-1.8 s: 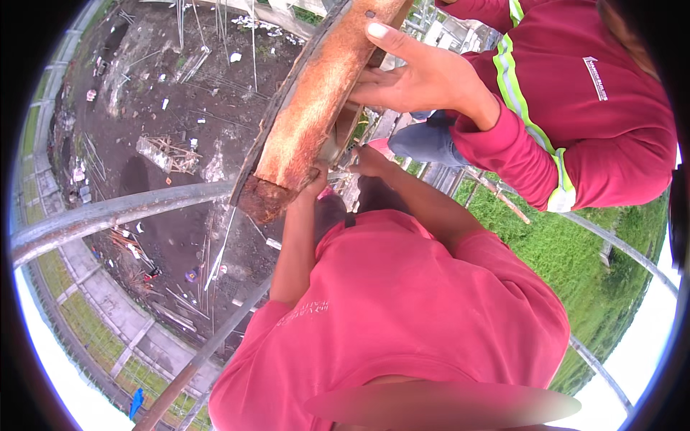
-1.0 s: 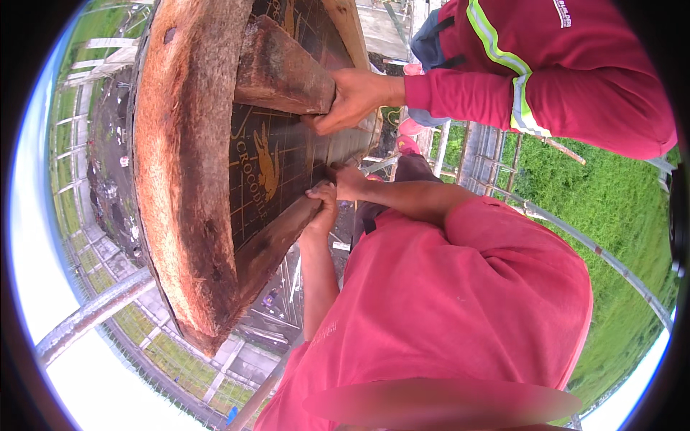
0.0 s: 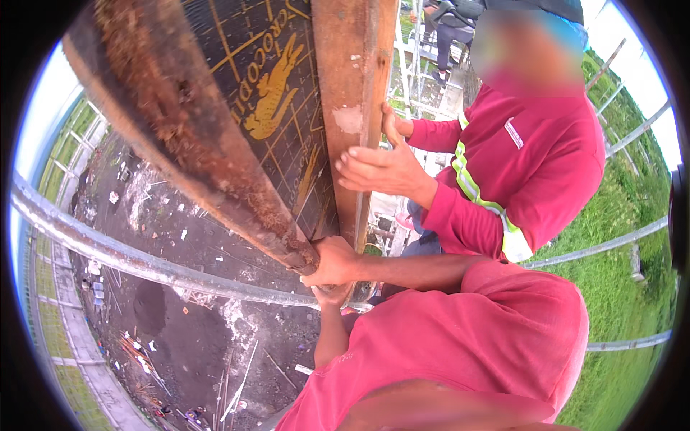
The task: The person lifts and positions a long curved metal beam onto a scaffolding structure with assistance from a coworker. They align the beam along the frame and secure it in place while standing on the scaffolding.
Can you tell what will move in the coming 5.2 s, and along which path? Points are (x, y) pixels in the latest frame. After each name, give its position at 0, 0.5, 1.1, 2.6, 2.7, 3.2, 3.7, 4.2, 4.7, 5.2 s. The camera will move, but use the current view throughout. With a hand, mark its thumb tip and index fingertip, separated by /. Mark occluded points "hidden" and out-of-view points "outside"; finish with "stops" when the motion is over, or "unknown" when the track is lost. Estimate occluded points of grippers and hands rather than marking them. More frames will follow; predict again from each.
long timber-framed plywood formwork panel: (302, 162) (375, 196) (337, 186) (341, 190) (338, 200) (319, 200) (359, 170) (376, 206) (395, 216) (361, 223)
left hand: (310, 282)/(333, 271) (323, 290)/(337, 273) (323, 277)/(331, 266) (301, 247)/(316, 231) (306, 242)/(323, 225) (287, 208)/(320, 193) (294, 346)/(306, 349) (351, 281)/(375, 280) (361, 263)/(371, 261) (344, 236)/(351, 232)
right hand: (304, 278)/(311, 261) (316, 277)/(316, 258) (228, 218)/(227, 161) (319, 268)/(315, 250) (318, 271)/(315, 256) (304, 212)/(302, 201) (351, 186)/(354, 177) (417, 189)/(420, 158) (443, 192)/(441, 160) (420, 104)/(419, 102)

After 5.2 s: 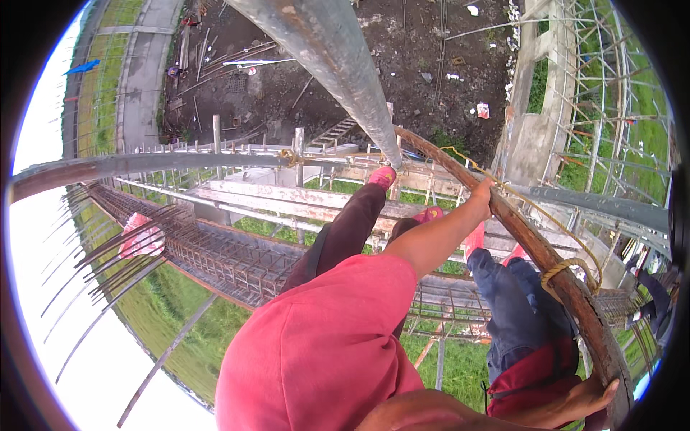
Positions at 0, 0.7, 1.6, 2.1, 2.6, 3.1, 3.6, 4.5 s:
long timber-framed plywood formwork panel: (517, 226) (523, 209) (537, 214) (524, 195) (510, 195) (529, 237) (523, 210) (501, 213)
left hand: (494, 179)/(497, 185) (496, 153)/(494, 161) (497, 136)/(495, 142) (489, 118)/(481, 126) (482, 133)/(472, 145) (487, 167)/(483, 169) (489, 162)/(485, 166) (481, 175)/(477, 180)
right hand: (620, 382)/(626, 361) (624, 344)/(625, 330) (618, 346)/(623, 330) (621, 347)/(624, 331) (628, 338)/(630, 323) (614, 343)/(609, 334) (519, 254)/(519, 251) (524, 219)/(517, 223)

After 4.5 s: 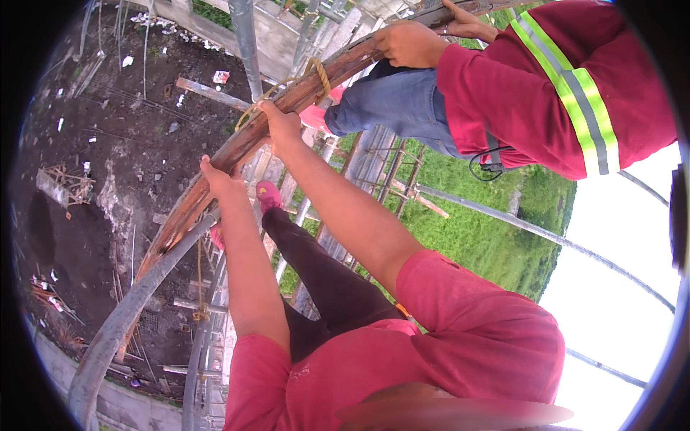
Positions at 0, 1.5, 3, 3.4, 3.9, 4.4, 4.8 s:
long timber-framed plywood formwork panel: (253, 131) (248, 143) (220, 180) (216, 180) (217, 182) (217, 181) (212, 186)
left hand: (202, 156)/(213, 156) (209, 200)/(183, 189) (213, 198)/(195, 190) (213, 195)/(196, 186) (216, 193)/(198, 183) (221, 198)/(197, 183) (215, 192)/(197, 181)
right hand: (262, 103)/(274, 108) (324, 70)/(324, 76) (277, 99)/(277, 93) (225, 142)/(236, 136) (230, 139)/(237, 133) (232, 142)/(239, 136) (230, 141)/(236, 139)

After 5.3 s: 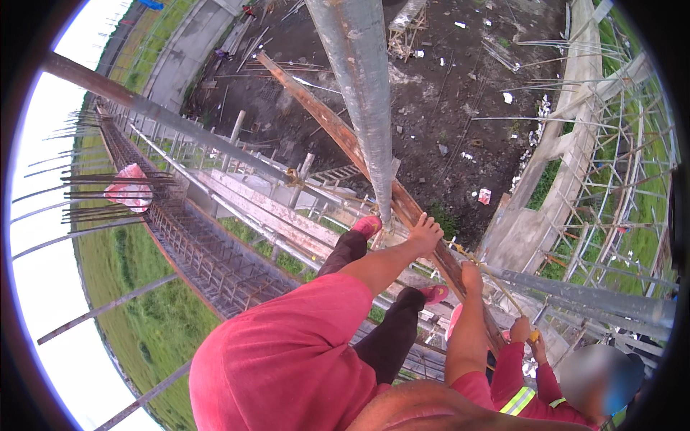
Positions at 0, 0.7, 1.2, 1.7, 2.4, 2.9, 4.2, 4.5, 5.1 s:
long timber-framed plywood formwork panel: (431, 242) (432, 243) (432, 244) (440, 254) (446, 262) stops

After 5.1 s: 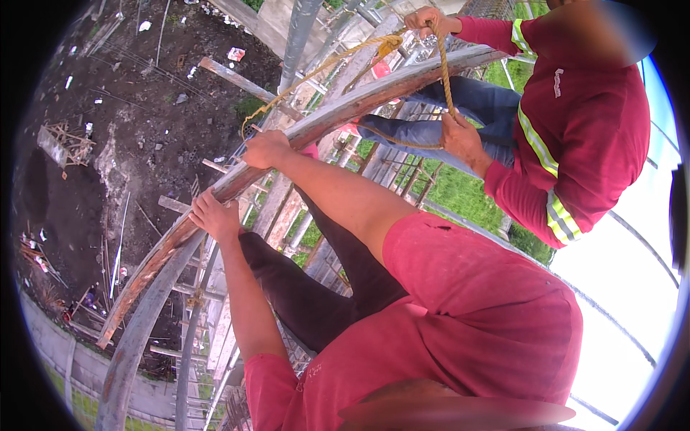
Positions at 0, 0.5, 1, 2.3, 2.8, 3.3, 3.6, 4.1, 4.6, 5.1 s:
long timber-framed plywood formwork panel: (253, 169) (250, 170) (239, 179) (237, 180) (238, 179) (266, 163) (266, 161) (266, 157) (259, 164) (232, 186)
left hand: (229, 202)/(209, 188) (231, 203)/(209, 188) (233, 202)/(211, 188) (235, 199)/(213, 186) (236, 198)/(212, 185) (192, 233)/(199, 234) (168, 228)/(188, 218) (173, 216)/(182, 214) (176, 215)/(184, 217) (184, 211)/(195, 216)
right hand: (251, 154)/(256, 152) (249, 155)/(255, 150) (250, 153)/(255, 147) (252, 150)/(257, 142) (252, 150)/(258, 142) (250, 158)/(255, 156) (250, 158)/(255, 158) (244, 147)/(247, 140) (301, 123)/(307, 122) (308, 117)/(315, 114)

